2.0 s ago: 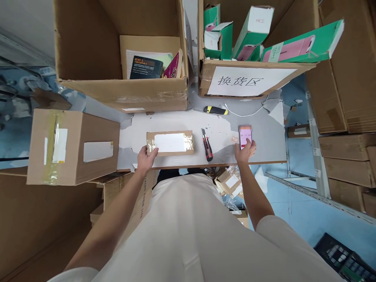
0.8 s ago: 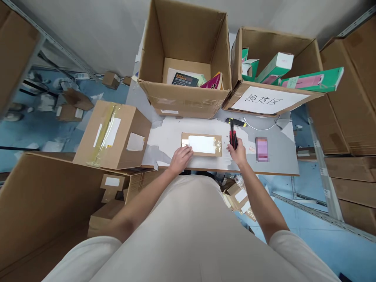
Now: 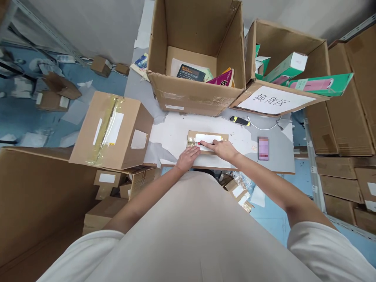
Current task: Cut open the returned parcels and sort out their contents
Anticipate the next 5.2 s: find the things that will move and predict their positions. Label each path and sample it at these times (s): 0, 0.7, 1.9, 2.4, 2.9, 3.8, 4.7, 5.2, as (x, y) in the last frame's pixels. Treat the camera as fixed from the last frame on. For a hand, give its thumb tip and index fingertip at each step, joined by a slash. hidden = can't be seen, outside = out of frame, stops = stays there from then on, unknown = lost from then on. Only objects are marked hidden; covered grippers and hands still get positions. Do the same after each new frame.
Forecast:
red and black utility knife: (207, 145) (240, 149) (239, 153) (239, 161) (237, 167) (220, 143) (232, 145) (232, 149)
left hand: (194, 155)/(202, 152) (194, 155)/(202, 153) (203, 156)/(204, 133) (203, 155)/(204, 133) (202, 156)/(204, 133) (193, 155)/(193, 144) (185, 138)/(183, 139) (199, 150)/(202, 130)
right hand: (214, 147)/(201, 141) (249, 154)/(234, 146) (240, 160)/(239, 150) (242, 169)/(240, 158) (239, 175)/(238, 164) (217, 145)/(214, 144) (232, 145)/(228, 146) (232, 155)/(234, 148)

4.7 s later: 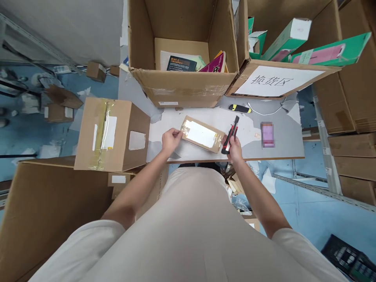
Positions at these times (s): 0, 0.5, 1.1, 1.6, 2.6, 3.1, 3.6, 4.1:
red and black utility knife: (231, 136) (231, 140) (232, 144) (231, 144) (240, 147) (230, 136) (227, 131) (229, 148)
left hand: (182, 133)/(180, 134) (197, 144)/(199, 123) (203, 148)/(201, 122) (204, 146)/(200, 122) (205, 147)/(200, 122) (188, 145)/(184, 136) (185, 134)/(184, 140) (188, 155)/(185, 145)
right hand: (231, 135)/(228, 136) (233, 145)/(234, 137) (233, 148)/(233, 139) (236, 152)/(232, 141) (237, 159)/(243, 145) (226, 142)/(225, 139) (222, 136)/(223, 134) (223, 152)/(225, 147)

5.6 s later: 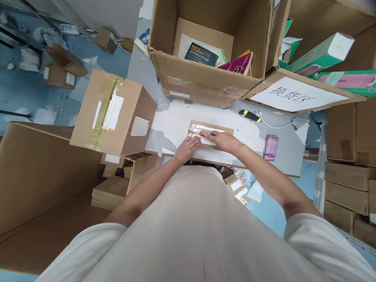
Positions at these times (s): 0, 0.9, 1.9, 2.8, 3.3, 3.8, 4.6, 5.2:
red and black utility knife: (210, 136) (280, 154) (271, 162) (269, 163) (268, 159) (261, 158) (260, 143) (258, 140)
left hand: (193, 146)/(202, 143) (194, 146)/(201, 142) (210, 150)/(208, 123) (202, 148)/(200, 138) (202, 142)/(199, 128) (199, 118)/(196, 112) (208, 145)/(205, 119) (208, 144)/(205, 120)
right hand: (215, 140)/(201, 132) (262, 154)/(245, 144) (241, 162)/(238, 151) (226, 149)/(224, 143) (226, 147)/(225, 141) (230, 150)/(228, 148) (234, 146)/(237, 134) (236, 146)/(237, 134)

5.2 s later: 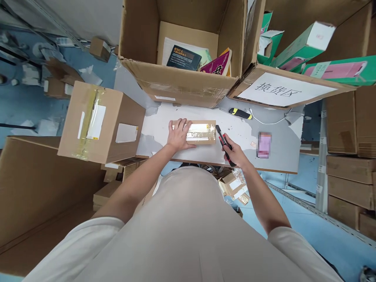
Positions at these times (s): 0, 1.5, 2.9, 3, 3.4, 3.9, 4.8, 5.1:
red and black utility knife: (224, 143) (229, 148) (217, 171) stops
left hand: (195, 146)/(191, 122) (188, 157)/(188, 142) (176, 148)/(180, 123) (177, 145)/(180, 122) (168, 142)/(178, 127) (192, 143)/(188, 141) (178, 151)/(176, 116) (179, 149)/(177, 116)
right hand: (223, 146)/(225, 134) (223, 144)/(232, 135) (206, 147)/(203, 135) (207, 143)/(206, 139) (206, 157)/(201, 148) (204, 140)/(206, 137) (213, 144)/(219, 128) (190, 137)/(183, 128)

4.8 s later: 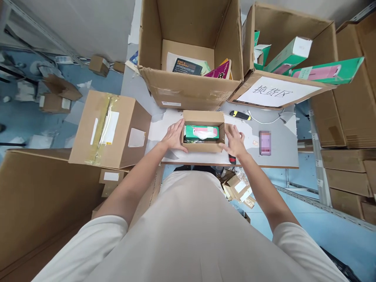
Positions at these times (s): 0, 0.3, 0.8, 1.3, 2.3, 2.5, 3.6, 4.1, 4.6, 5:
green product box with white ends: (202, 132) (200, 131) (202, 133) (203, 133) (210, 151) (205, 153) (204, 155) (199, 156) stops
left hand: (188, 153)/(184, 119) (188, 151)/(185, 119) (189, 150)/(186, 121) (190, 150)/(186, 121) (192, 143)/(188, 118) (200, 157)/(197, 134) (208, 166)/(203, 137) (204, 167)/(201, 146) (204, 169)/(202, 149) (196, 156)/(201, 146)
right hand: (221, 142)/(225, 128) (199, 138)/(191, 130) (190, 140)/(186, 134) (195, 140)/(187, 132) (210, 160)/(213, 152) (207, 160)/(209, 151) (207, 162)/(202, 146) (205, 163)/(197, 150) (211, 154)/(205, 152) (206, 160)/(202, 152)

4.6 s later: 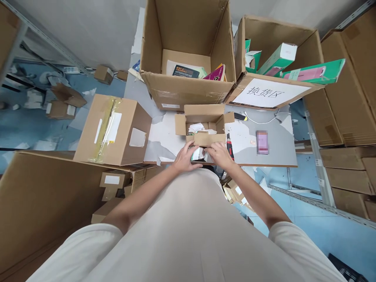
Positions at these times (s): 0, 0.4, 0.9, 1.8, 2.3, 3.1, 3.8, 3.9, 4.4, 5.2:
green product box with white ends: (200, 154) (199, 154) (197, 153) (200, 151) (202, 150) (202, 150) (202, 150) (202, 150) (193, 149) (197, 151)
light green bottle: hidden hidden hidden (212, 127) (217, 108) (219, 111) (219, 115) (219, 117) (216, 138) (201, 150)
left hand: (202, 166)/(199, 147) (194, 153)/(198, 144) (198, 163)/(197, 142) (209, 154)/(198, 126) (193, 129)/(199, 119) (194, 128)/(201, 123) (196, 136)/(206, 133) (194, 136)/(206, 135) (201, 157)/(195, 139) (201, 164)/(193, 143)
right hand: (208, 151)/(203, 150) (204, 158)/(199, 150) (201, 157)/(195, 148) (227, 119)/(228, 97) (246, 86)/(235, 68) (246, 87)/(239, 82) (249, 95)/(242, 87) (245, 98)/(239, 88) (233, 134)/(239, 126) (200, 155)/(202, 146)

